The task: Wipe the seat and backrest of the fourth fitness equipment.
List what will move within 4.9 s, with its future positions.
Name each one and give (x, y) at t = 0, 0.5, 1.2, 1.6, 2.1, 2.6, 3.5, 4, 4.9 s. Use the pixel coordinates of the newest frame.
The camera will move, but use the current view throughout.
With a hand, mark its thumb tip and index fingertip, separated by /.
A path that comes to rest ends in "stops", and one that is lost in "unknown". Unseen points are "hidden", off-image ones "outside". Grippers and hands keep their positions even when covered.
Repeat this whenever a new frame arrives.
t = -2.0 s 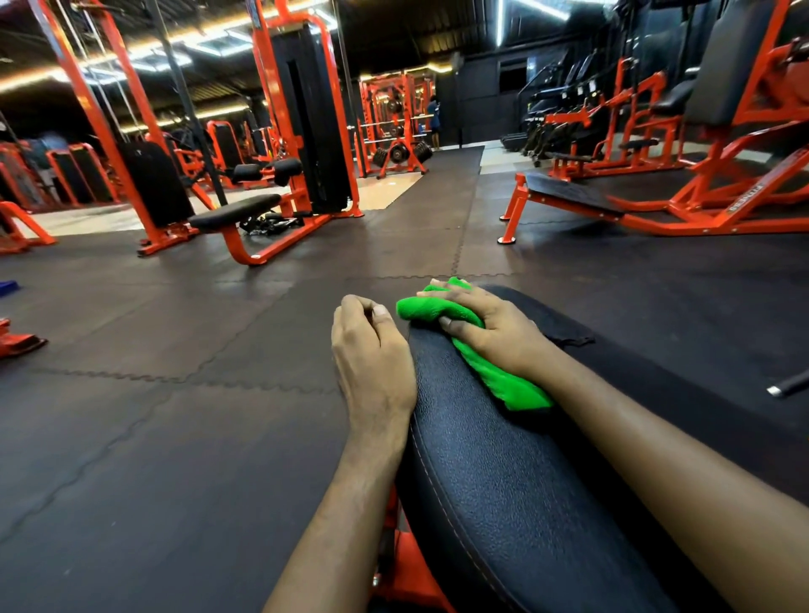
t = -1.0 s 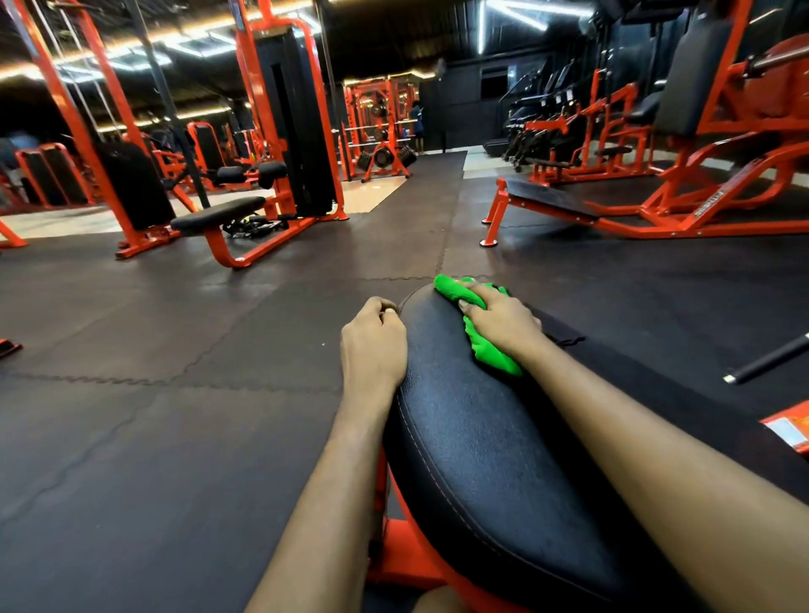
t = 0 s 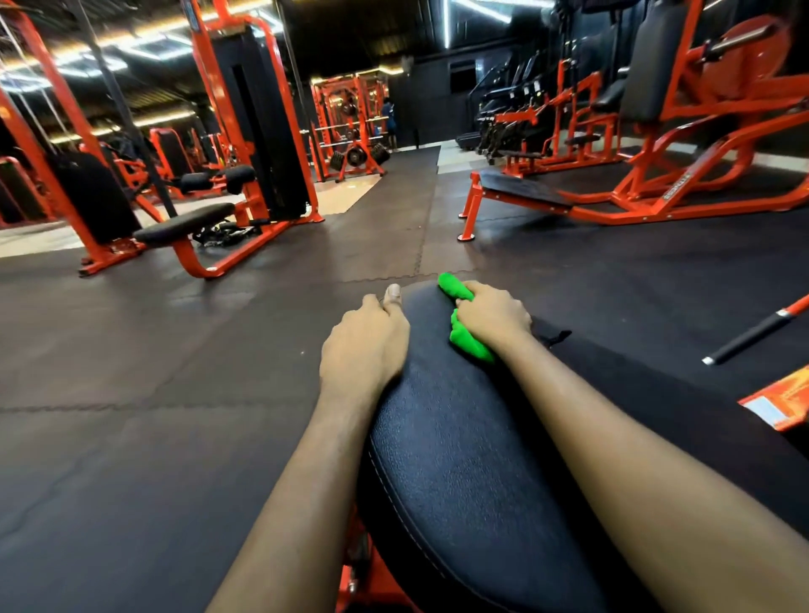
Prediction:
green and dark cleaning cloth: (463, 319) (470, 322) (470, 388) (498, 339) (478, 398) (511, 397) (500, 495) (529, 508) (660, 441)
left hand: (391, 288)/(383, 315) (387, 297)/(376, 310) (386, 296)/(377, 313) (376, 310)/(372, 301) (379, 320)/(372, 303) (379, 322)/(374, 304) (378, 325)/(376, 306) (378, 328)/(378, 313) (549, 337)/(563, 288)
right hand: (463, 300)/(461, 288) (474, 301)/(479, 294) (462, 361)/(461, 320) (503, 323)/(500, 304) (484, 403)/(474, 349) (524, 387)/(501, 349) (547, 475)/(529, 421) (558, 477)/(538, 421) (682, 407)/(698, 369)

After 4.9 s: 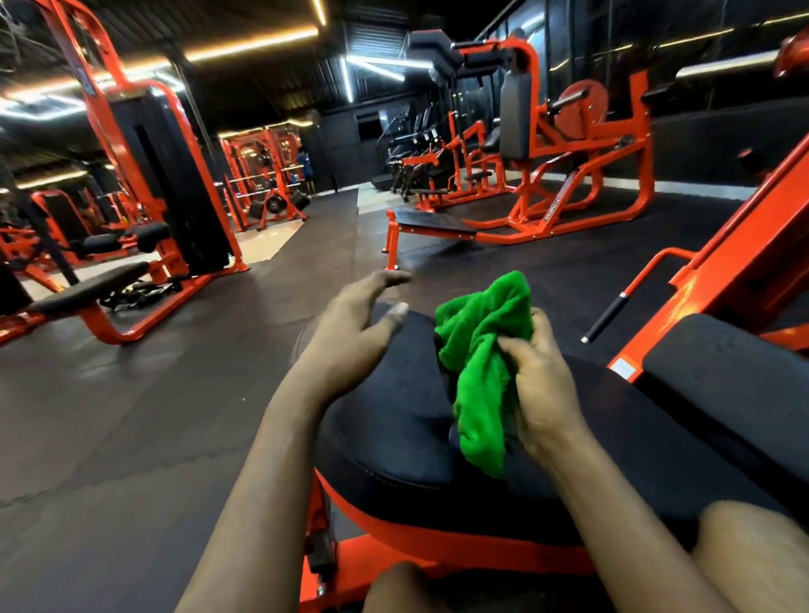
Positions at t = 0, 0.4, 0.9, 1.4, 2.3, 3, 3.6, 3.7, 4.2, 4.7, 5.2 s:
green and dark cleaning cloth: (480, 360) (509, 386) (503, 417) (494, 447) (519, 451) (545, 470) (484, 440) (476, 429) (428, 363) (425, 321) (421, 330)
left hand: (410, 311)/(417, 283) (465, 332)/(448, 323) (454, 322)/(445, 310) (386, 350)/(384, 349) (393, 355)/(386, 353) (394, 358)/(385, 351) (366, 342)/(366, 338) (356, 333)/(356, 331) (365, 306)/(367, 307) stops
right hand: (488, 339)/(491, 316) (536, 323)/(500, 313) (522, 372)/(523, 345) (417, 427)/(435, 380) (511, 426)/(498, 395) (534, 443)/(517, 409) (436, 422)/(416, 384) (426, 408)/(407, 372) (396, 336)/(386, 318) (402, 295)/(400, 295) (397, 306)/(395, 299)

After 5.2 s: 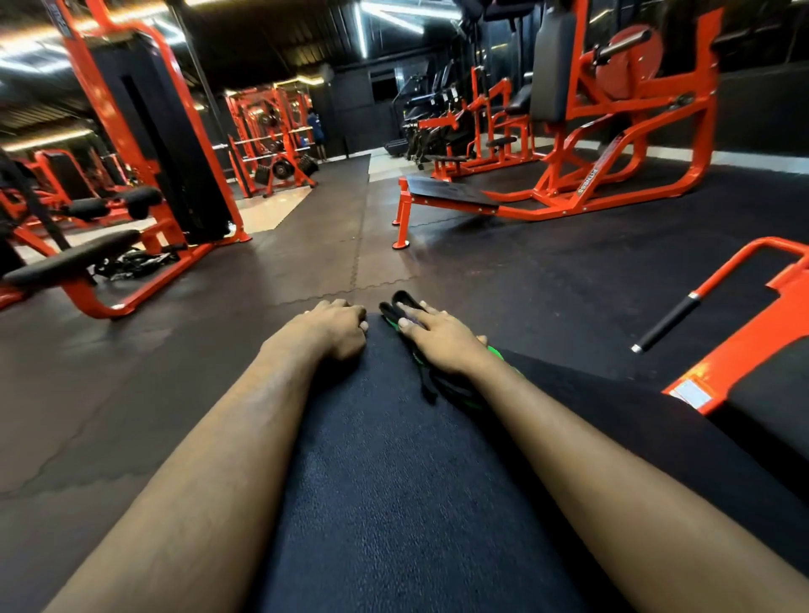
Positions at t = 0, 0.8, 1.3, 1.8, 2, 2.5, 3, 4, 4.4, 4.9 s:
green and dark cleaning cloth: (436, 354) (484, 358) (463, 370) (473, 421) (500, 419) (485, 453) (539, 463) (511, 361) (537, 435) (524, 366)
left hand: (360, 320)/(358, 313) (364, 322)/(360, 320) (366, 324)/(358, 324) (379, 327)/(377, 316) (381, 329)/(382, 316) (382, 329)/(381, 318) (381, 331)/(380, 320) (387, 332)/(389, 320) stops
right hand: (402, 320)/(400, 305) (472, 342)/(469, 331) (429, 347)/(427, 337) (434, 393)/(436, 384) (485, 393)/(477, 373) (446, 427)/(441, 392) (501, 437)/(494, 412) (490, 349)/(480, 329) (502, 409)/(482, 377) (503, 358)/(489, 336)

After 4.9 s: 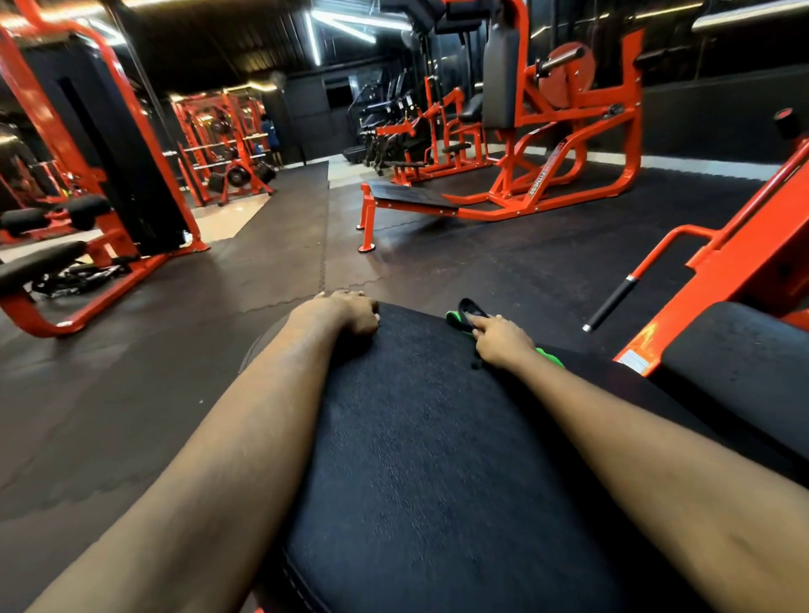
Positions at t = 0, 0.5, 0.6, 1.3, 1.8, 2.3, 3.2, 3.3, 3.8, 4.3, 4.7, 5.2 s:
green and dark cleaning cloth: (493, 339) (587, 475) (617, 537) (612, 472) (502, 350) (559, 461) (588, 421) (613, 448) (671, 553) (689, 562) (787, 566) (752, 542)
left hand: (373, 316)/(373, 309) (397, 350)/(399, 345) (415, 368)/(419, 358) (434, 396)/(435, 394) (421, 373)/(422, 381) (420, 376)/(419, 379) (434, 382)/(427, 386) (447, 393)/(440, 398) (488, 371)/(486, 371) (538, 403)/(530, 398) (534, 401)/(529, 399) (533, 403)/(530, 407)
right hand: (475, 333)/(462, 316) (543, 453)/(524, 423) (552, 501)/(532, 451) (574, 454)/(550, 408) (478, 340)/(465, 319) (506, 420)/(481, 374) (559, 413)/(537, 389) (583, 437)/(559, 411) (624, 522)/(598, 472) (658, 537)/(629, 487) (711, 521)/(688, 481) (696, 506)/(669, 465)

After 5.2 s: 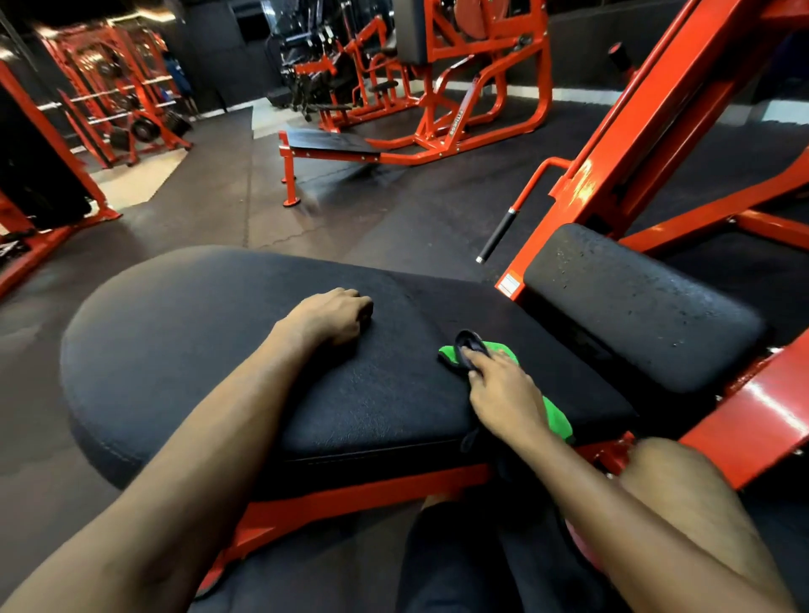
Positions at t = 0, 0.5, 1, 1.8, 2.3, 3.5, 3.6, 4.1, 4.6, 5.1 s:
green and dark cleaning cloth: (503, 391) (462, 376) (470, 351) (446, 316) (419, 292) (450, 285) (435, 284) (460, 287) (461, 289) (436, 309)
left hand: (360, 316)/(362, 321) (364, 269)/(362, 270) (352, 265)/(345, 266) (336, 260)/(330, 266) (332, 263)/(333, 271) (335, 260)/(340, 269) stops
right hand: (469, 373)/(460, 349) (428, 358)/(419, 329) (442, 334)/(438, 309) (415, 300)/(406, 281) (385, 277)/(379, 263) (426, 268)/(425, 269) (408, 268)/(406, 264) (438, 271)/(436, 269) (440, 276)/(441, 269) (402, 290)/(396, 273)

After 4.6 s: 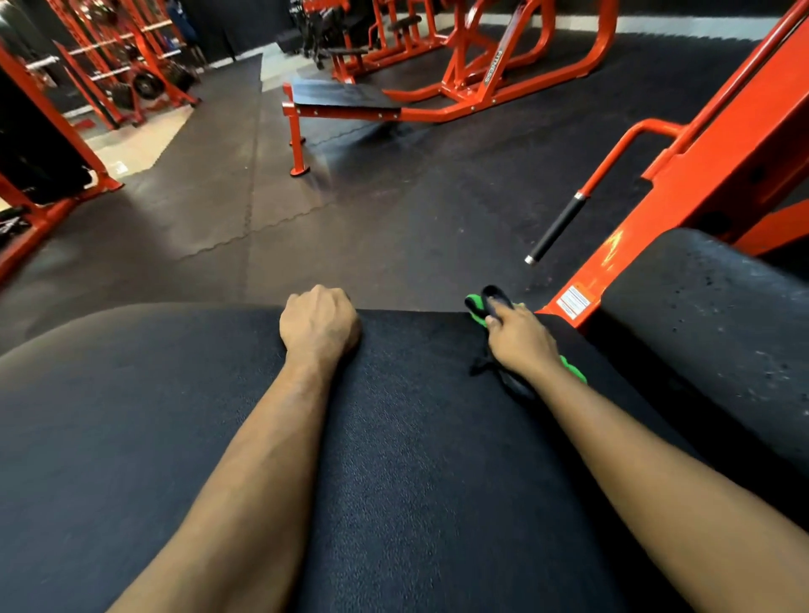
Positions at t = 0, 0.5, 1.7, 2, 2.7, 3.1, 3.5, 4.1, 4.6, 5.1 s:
green and dark cleaning cloth: (521, 339) (491, 401) (524, 368) (599, 456) (626, 486) (522, 334) (567, 348) (688, 533) (716, 560) (785, 572)
left hand: (331, 309)/(338, 310) (332, 307)/(337, 308) (356, 305)/(352, 313) (394, 309)/(377, 315) (414, 312)/(385, 315) (421, 310)/(398, 313) (426, 311)/(403, 316) (488, 356)/(475, 350) (511, 378)/(497, 371) (520, 380)/(501, 369)
right hand: (489, 319)/(490, 303) (436, 366)/(427, 332) (493, 348)/(489, 325) (552, 422)/(545, 388) (566, 431)/(559, 392) (490, 315)/(483, 303) (546, 333)/(542, 318) (616, 489)/(613, 444) (682, 527)/(673, 481) (737, 537)/(736, 498)

